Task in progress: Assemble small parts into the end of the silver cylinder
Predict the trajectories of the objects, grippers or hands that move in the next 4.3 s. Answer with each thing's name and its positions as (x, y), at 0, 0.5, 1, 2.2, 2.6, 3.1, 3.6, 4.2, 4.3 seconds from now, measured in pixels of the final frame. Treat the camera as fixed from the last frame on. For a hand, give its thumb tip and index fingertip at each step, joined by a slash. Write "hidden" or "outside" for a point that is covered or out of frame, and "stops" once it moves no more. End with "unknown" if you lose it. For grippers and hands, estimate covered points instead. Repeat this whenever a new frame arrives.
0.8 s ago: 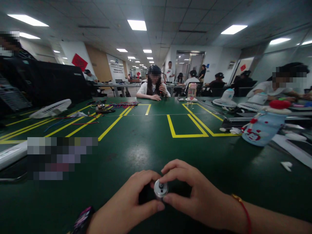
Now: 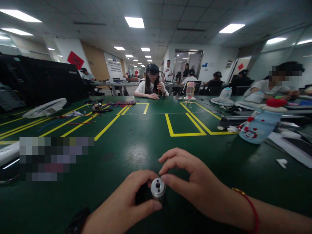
small dark metal ring: (160, 177) (176, 194) (178, 194) (159, 185) (158, 185) (159, 185) (158, 186) hidden hidden
left hand: (158, 204)/(160, 183) (157, 202)/(161, 183) (157, 203)/(161, 183) (158, 207)/(159, 186) (158, 205)/(159, 186) (159, 205)/(161, 186) (157, 205)/(161, 185) (159, 202)/(161, 191) (159, 203)/(159, 192)
right hand: (165, 180)/(162, 179) (181, 197)/(176, 196) (182, 199)/(177, 193) (165, 185)/(157, 182) (166, 184)/(155, 184) (178, 184)/(169, 187) (180, 200)/(168, 191) (161, 189)/(156, 184) (160, 189)/(157, 185)

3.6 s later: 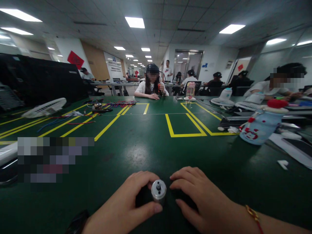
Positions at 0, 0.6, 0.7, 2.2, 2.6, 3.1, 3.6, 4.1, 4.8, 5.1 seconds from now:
silver cylindrical motor: (158, 191) (159, 191) (159, 191) (154, 196) (156, 196) (158, 194) (159, 194) (166, 186) (180, 189) (178, 188)
small dark metal ring: (158, 187) hidden hidden (179, 200) (180, 200) (179, 195) (157, 185) (166, 182) (171, 178) (173, 176)
left hand: (158, 207)/(162, 187) (160, 204)/(162, 192) (159, 204)/(159, 194) (151, 212)/(156, 196) (155, 220)/(158, 197) (161, 216)/(161, 193) (162, 213)/(160, 192) (166, 205)/(164, 180) (183, 186)/(188, 186) (178, 181)/(180, 183)
right hand: (181, 202)/(169, 192) (161, 190)/(157, 185) (161, 191)/(158, 187) (185, 205)/(179, 201) (186, 209)/(178, 199) (181, 201)/(177, 196) (160, 190)/(156, 188) (170, 205)/(164, 174) (183, 208)/(174, 181) (178, 206)/(172, 188)

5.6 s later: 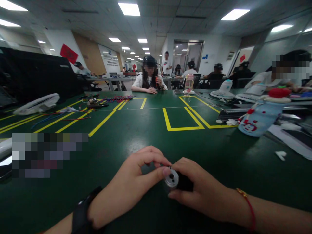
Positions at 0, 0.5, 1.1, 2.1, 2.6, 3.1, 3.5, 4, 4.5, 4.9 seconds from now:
small dark metal ring: (171, 168) (155, 187) (153, 184) (166, 169) (168, 172) (170, 175) (174, 176) (174, 176) (172, 176) (160, 174)
left hand: (168, 171)/(171, 173) (153, 186)/(159, 185) (148, 190)/(158, 178) (160, 169)/(168, 167) (166, 175)/(178, 170) (159, 176)/(173, 164) (155, 173)/(168, 164) (149, 165)/(157, 160) (169, 179)/(176, 174) (156, 174)/(162, 176)
right hand: (171, 198)/(167, 181) (174, 199)/(168, 181) (178, 199)/(169, 177) (175, 195)/(167, 179) (174, 196)/(166, 177) (175, 196)/(168, 179) (177, 196)/(170, 180) (178, 197)/(170, 179) stops

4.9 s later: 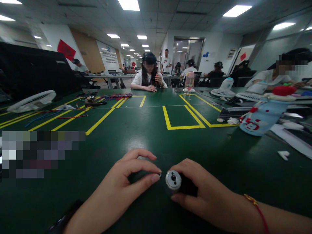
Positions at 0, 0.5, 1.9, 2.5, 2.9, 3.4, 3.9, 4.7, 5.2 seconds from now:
small dark metal ring: (160, 174) (152, 183) hidden (175, 177) (174, 178) (173, 174) (154, 184) (154, 185) (169, 173)
left hand: (155, 174)/(162, 176) (143, 191)/(153, 172) (168, 176)/(181, 173) (148, 188)/(158, 172) (160, 184)/(168, 167) (166, 170)/(174, 175) (152, 183)/(158, 185) (147, 187)/(152, 177) (165, 173)/(172, 171)

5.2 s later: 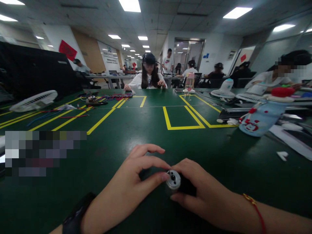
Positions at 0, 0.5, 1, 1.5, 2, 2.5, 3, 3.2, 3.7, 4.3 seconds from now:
small dark metal ring: (169, 172) (172, 176) (173, 177) (173, 177) (174, 178) (173, 174) (153, 185) (152, 185) (152, 186) (157, 181)
left hand: (164, 172)/(171, 171) (166, 181)/(173, 171) (161, 192)/(172, 174) (151, 178)/(164, 173) (148, 195)/(158, 164) (166, 171)/(176, 172) (150, 183)/(157, 185) (148, 184)/(157, 182) (138, 200)/(151, 174) (153, 179)/(157, 181)

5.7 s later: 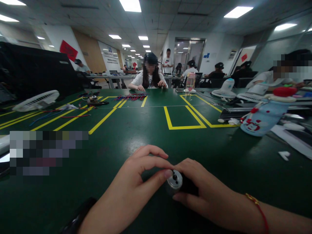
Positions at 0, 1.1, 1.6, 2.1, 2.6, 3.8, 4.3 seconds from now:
small dark metal ring: (174, 172) (155, 188) (160, 183) (174, 175) (174, 177) (174, 178) (165, 172)
left hand: (166, 170)/(176, 174) (146, 192)/(153, 180) (158, 184)/(163, 184) (167, 173)/(178, 175) (159, 180)/(176, 177) (166, 185)/(181, 173) (160, 170)/(168, 175)

